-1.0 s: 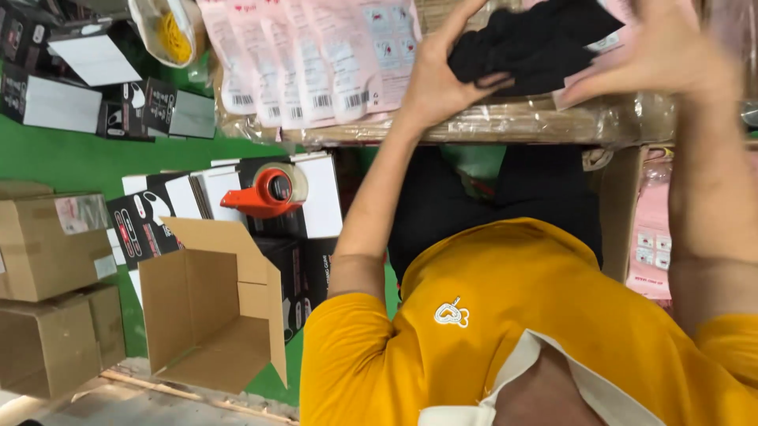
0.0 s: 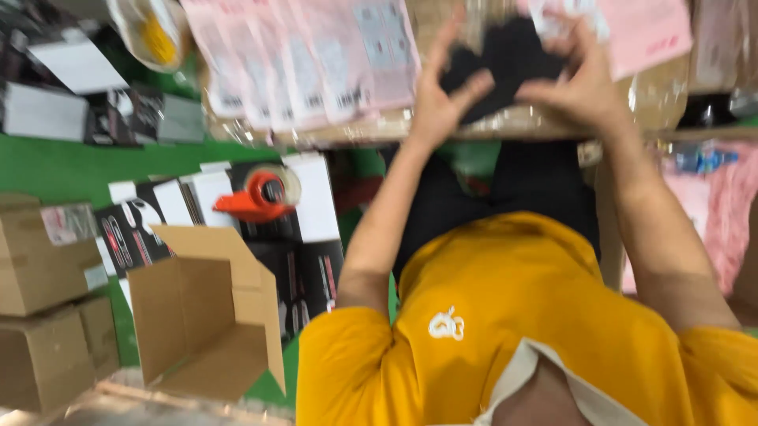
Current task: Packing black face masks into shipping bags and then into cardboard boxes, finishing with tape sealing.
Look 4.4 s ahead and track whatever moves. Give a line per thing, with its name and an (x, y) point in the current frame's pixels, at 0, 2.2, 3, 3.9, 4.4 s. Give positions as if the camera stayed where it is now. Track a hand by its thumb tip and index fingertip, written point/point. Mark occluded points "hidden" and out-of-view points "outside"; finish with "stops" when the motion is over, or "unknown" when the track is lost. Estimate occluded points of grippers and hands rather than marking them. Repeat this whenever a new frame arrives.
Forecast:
stack of black face masks: (503, 69) outside (676, 28) hidden hidden
pink mask bag: (628, 30) (600, 46) (565, 44) (574, 45) (544, 83)
left hand: (491, 80)/(456, 16) (640, 58)/(631, 38) (634, 22)/outside (569, 64)/(562, 37) (551, 90)/(541, 64)
right hand: (521, 94)/(543, 16) outside (659, 65)/(699, 22) (614, 44)/(606, 33) (577, 60)/(603, 64)

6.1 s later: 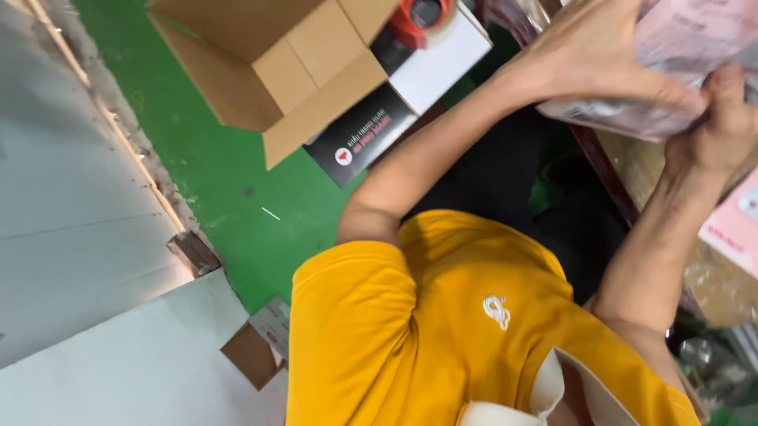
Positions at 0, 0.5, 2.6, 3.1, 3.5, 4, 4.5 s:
batch of filled pink mask bags: (669, 69) hidden (267, 66) (293, 67) (322, 68) stops
stack of black face masks: hidden hidden hidden hidden hidden outside (710, 132)
right hand: (717, 65)/(727, 31) (581, 131)/(639, 45) outside unknown

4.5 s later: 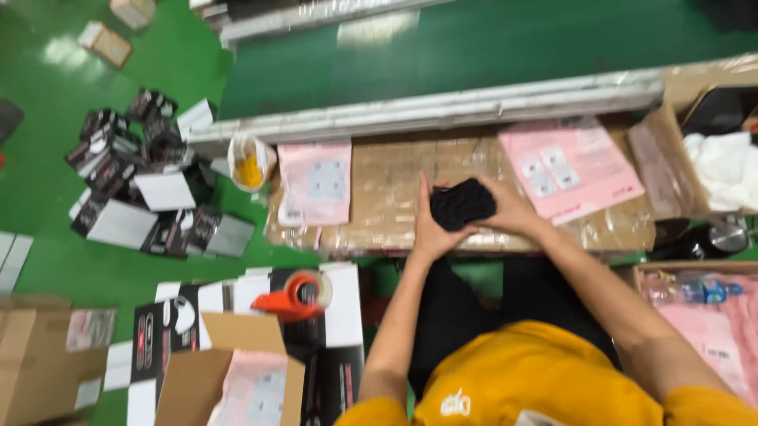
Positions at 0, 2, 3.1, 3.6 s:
stack of black face masks: (462, 204) (494, 212) (680, 219) (597, 154)
pink mask bag: (568, 168) hidden (556, 171) (534, 167)
left hand: (480, 224)/(422, 166) (493, 217)/(486, 201) (583, 203)/(584, 196) (586, 158)/(573, 110)
right hand: (465, 216)/(464, 174) (521, 210)/(547, 215) (649, 240)/(686, 206) (597, 161)/(613, 143)

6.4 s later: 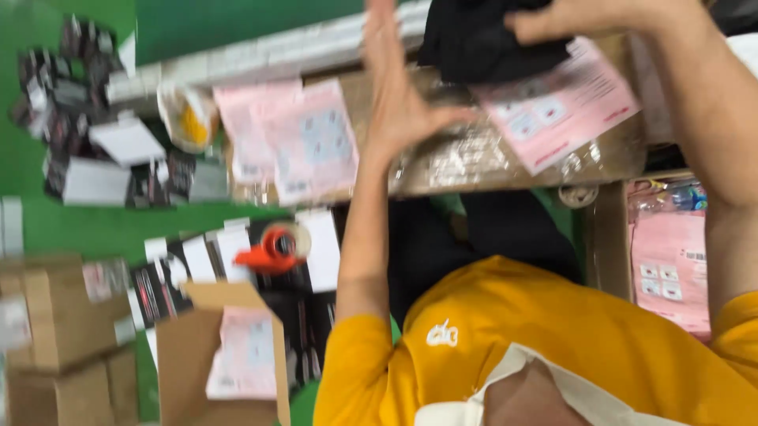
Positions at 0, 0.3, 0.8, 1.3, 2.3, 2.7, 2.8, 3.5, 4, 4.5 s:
stack of black face masks: (491, 38) (475, 140) (474, 143) (527, 154) (638, 106) (624, 111) (635, 126) hidden hidden hidden
pink mask bag: (557, 106) (557, 106) (557, 106) (557, 106) (553, 109) (598, 118) (604, 137) (527, 144) (477, 155) (401, 135)
left hand: (472, 112)/(374, 10) (473, 160)/(434, 96) (476, 163)/(449, 108) (517, 167)/(516, 104) (576, 95)/(580, 69) (601, 105)/(597, 42) (605, 117)/(605, 48) (565, 122)/(557, 114) (499, 141)/(496, 121) (378, 102)/(352, 87)
right hand: (512, 64)/(529, 40) (504, 165)/(497, 92) (472, 162)/(477, 104) (521, 178)/(519, 127) (627, 112)/(670, 88) (626, 132)/(621, 111) (629, 150)/(623, 116) (585, 124)/(594, 125) (514, 130)/(529, 126) (455, 112)/(466, 106)

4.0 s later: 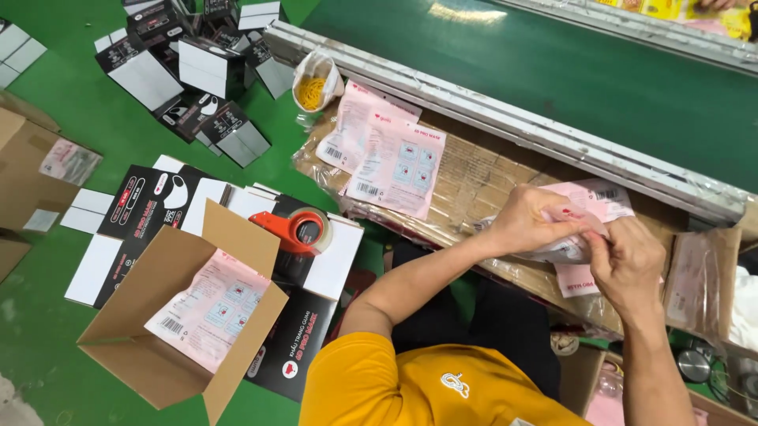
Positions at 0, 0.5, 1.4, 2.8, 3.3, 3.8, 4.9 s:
pink mask bag: (557, 231) (495, 189) (470, 149) stops
thick bundle of empty pink bags: hidden hidden outside outside (692, 382) outside (650, 255)
thin pile of empty pink bags: (592, 213) (592, 213) (592, 213) (592, 213) (662, 201) (746, 160) (746, 160)
left hand: (586, 225)/(588, 211) (507, 153)/(490, 133) (560, 216)/(566, 192) (574, 237)/(593, 210) (632, 256)/(640, 206) (660, 217)/(664, 197) (551, 272)/(595, 232)
right hand: (588, 229)/(601, 231) (543, 196)/(549, 197) (635, 415)/(646, 417) outside unknown

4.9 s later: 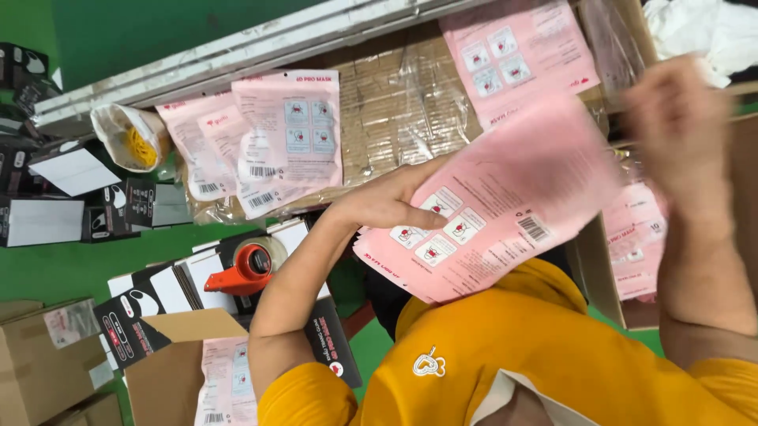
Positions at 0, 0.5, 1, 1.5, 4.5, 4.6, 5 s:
thick bundle of empty pink bags: (491, 207) (482, 95) (485, 90) (541, 78) (482, 67) stops
stack of black face masks: hidden hidden hidden hidden (402, 86) (401, 98) (406, 122)
left hand: (441, 225)/(463, 149) (446, 123)/(434, 92) (446, 99)/(437, 80) (500, 63)/(474, 45) (397, 107)/(354, 58) (407, 124)/(351, 74) (422, 150)/(351, 93)
right hand: (611, 92)/(624, 102) (712, 84)/(703, 121) (600, 66)/(573, 57) (719, 131)/(677, 116) (431, 97)/(421, 43) unknown

